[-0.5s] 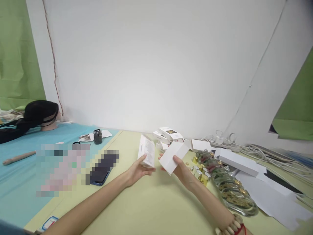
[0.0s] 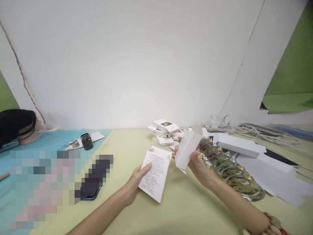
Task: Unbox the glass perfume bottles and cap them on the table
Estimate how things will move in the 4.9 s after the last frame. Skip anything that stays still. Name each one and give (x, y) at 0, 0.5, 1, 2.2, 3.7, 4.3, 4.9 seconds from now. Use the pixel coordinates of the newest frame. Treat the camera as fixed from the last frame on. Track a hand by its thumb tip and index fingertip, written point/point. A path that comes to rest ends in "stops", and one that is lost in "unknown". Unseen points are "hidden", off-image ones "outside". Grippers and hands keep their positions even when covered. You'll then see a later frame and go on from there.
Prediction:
plain white cardboard insert: (188, 149) (177, 163) (168, 158) (161, 165) (134, 155) (148, 143) (162, 127)
white printed perfume box: (155, 174) (164, 204) (164, 214) (159, 234) (138, 177) (143, 167) (143, 160)
left hand: (151, 165)/(157, 166) (164, 189)/(161, 175) (164, 179)/(164, 185) (170, 202)/(162, 170) (135, 161)/(132, 150) (143, 167)/(130, 153) (139, 157)/(123, 149)
right hand: (197, 150)/(178, 140) (179, 150)/(172, 150) (177, 153)/(173, 146) (163, 176)/(162, 160) (123, 164)/(129, 136) (138, 149)/(146, 141) (156, 130)/(164, 122)

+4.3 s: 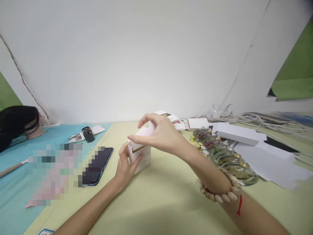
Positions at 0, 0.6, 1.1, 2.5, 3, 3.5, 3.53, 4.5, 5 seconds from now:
plain white cardboard insert: (143, 134) (158, 118) (181, 104) (214, 123) stops
white printed perfume box: (140, 157) (142, 150) (140, 142) (136, 138) stops
oval glass perfume bottle: (242, 174) (242, 174) (242, 174) (215, 182) (177, 169) stops
small gold spray nozzle: hidden hidden hidden hidden hidden (183, 147) (183, 147) (178, 154) (179, 157)
left hand: (140, 157)/(127, 143) (137, 148)/(122, 140) (148, 152)/(155, 147) (231, 191)/(220, 182) (181, 172)/(178, 166) (181, 170)/(179, 162) (181, 170)/(179, 162) (178, 166)/(179, 159) (178, 167)/(179, 158)
right hand: (130, 139)/(140, 131) (150, 121)/(159, 113) (172, 113)/(178, 112) (274, 78)/(256, 79) (190, 148)/(184, 149) (192, 151)/(183, 148) (191, 151)/(183, 148) (181, 155)/(174, 152) (181, 161)/(175, 156)

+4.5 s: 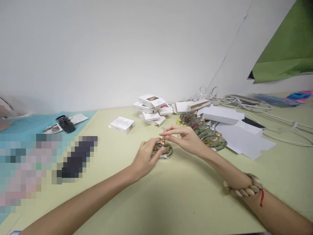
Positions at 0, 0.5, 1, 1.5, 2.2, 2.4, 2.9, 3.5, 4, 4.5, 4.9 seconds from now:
oval glass perfume bottle: (163, 150) (163, 151) (164, 151) (164, 151) (164, 151) (164, 151) (164, 151) (163, 150) (159, 146) (158, 143) (159, 143)
small gold spray nozzle: (163, 138) (164, 141) (164, 140) (163, 141) (163, 141) (163, 141) (164, 142) (162, 138) (158, 135) stops
left hand: (163, 149)/(164, 142) (163, 150)/(164, 141) (163, 149)/(164, 143) (163, 149)/(164, 142) (164, 150)/(165, 141) (164, 150)/(164, 143) (164, 149)/(164, 141) (163, 149)/(164, 142) (158, 144)/(158, 138) (158, 144)/(153, 131) (161, 148)/(161, 132)
right hand: (166, 138)/(159, 135) (165, 144)/(160, 140) (166, 144)/(159, 124) (166, 144)/(159, 129) (165, 143)/(157, 134) (165, 143)/(157, 137) (166, 145)/(160, 142) (168, 137)/(162, 125) (180, 130)/(183, 130) (186, 139)/(185, 134) (185, 138)/(183, 135)

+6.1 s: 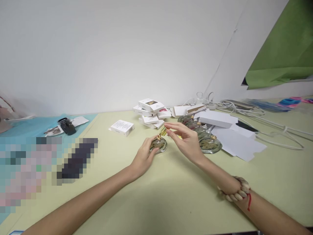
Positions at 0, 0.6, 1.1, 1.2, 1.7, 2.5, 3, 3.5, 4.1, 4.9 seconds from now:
oval glass perfume bottle: (158, 145) (161, 148) (161, 148) (162, 148) (162, 148) (162, 149) (162, 149) (164, 150) (164, 150) (138, 140)
gold perfume cap: (163, 132) (173, 131) (174, 136) (174, 137) (174, 137) (174, 135) (175, 132) (165, 133) (164, 140) (138, 131)
left hand: (158, 148)/(159, 137) (157, 148)/(161, 138) (159, 148)/(162, 138) (159, 147)/(162, 137) (159, 148)/(162, 138) (159, 148)/(163, 139) (159, 148)/(163, 139) (161, 150)/(165, 141) (161, 150)/(164, 143) (140, 143)/(136, 133)
right hand: (169, 132)/(164, 126) (176, 126)/(169, 124) (163, 136)/(160, 135) (163, 136)/(159, 136) (164, 134)/(162, 136) (164, 139)/(163, 137) (169, 132)/(162, 130) (168, 135)/(162, 127) (162, 144)/(160, 140) (178, 132)/(171, 129)

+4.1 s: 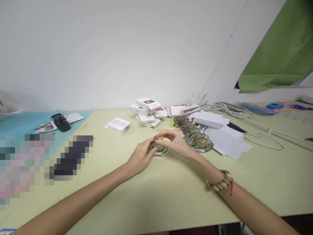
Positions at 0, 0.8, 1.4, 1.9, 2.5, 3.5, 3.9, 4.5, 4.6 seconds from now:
oval glass perfume bottle: (159, 149) (134, 138) (122, 133) stops
oval glass perfume bottle: (202, 144) (202, 144) (196, 143) (189, 145) (172, 142) (145, 157) (146, 160) (146, 156) (147, 156)
gold perfume cap: (160, 138) (135, 130) (122, 124) stops
small gold spray nozzle: hidden hidden hidden hidden hidden (142, 133) (144, 137) (147, 143) (148, 142)
left hand: (157, 149)/(160, 141) (136, 141)/(132, 132) (127, 136)/(119, 124) (143, 153)/(149, 152) (144, 151)/(148, 153) (146, 160)/(144, 155) (146, 162)/(144, 157) (145, 157)/(147, 151) (147, 157)/(147, 151)
right hand: (157, 142)/(156, 138) (174, 131)/(167, 129) (191, 133)/(198, 124) (194, 148)/(191, 138) (170, 142)/(172, 133) (155, 147)/(147, 139) (137, 138)/(132, 133) (148, 144)/(146, 143) (150, 141)/(149, 140)

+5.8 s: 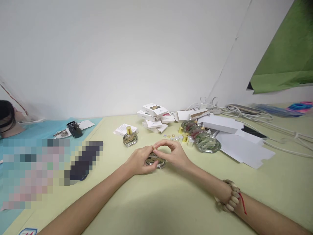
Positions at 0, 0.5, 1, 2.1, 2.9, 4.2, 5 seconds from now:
oval glass perfume bottle: (156, 161) (155, 161) (156, 161) (153, 153) (152, 147) stops
small gold spray nozzle: (154, 149) (154, 151) (154, 150) (153, 144) (152, 138) stops
left hand: (156, 163)/(156, 156) (156, 163)/(158, 152) (156, 162)/(157, 156) (154, 158)/(152, 150) (154, 153)/(148, 146) stops
right hand: (156, 151)/(155, 149) (155, 151)/(154, 149) (156, 151)/(156, 150) (155, 155)/(163, 154) (168, 146)/(173, 133) (182, 143)/(174, 136) (181, 141)/(169, 132)

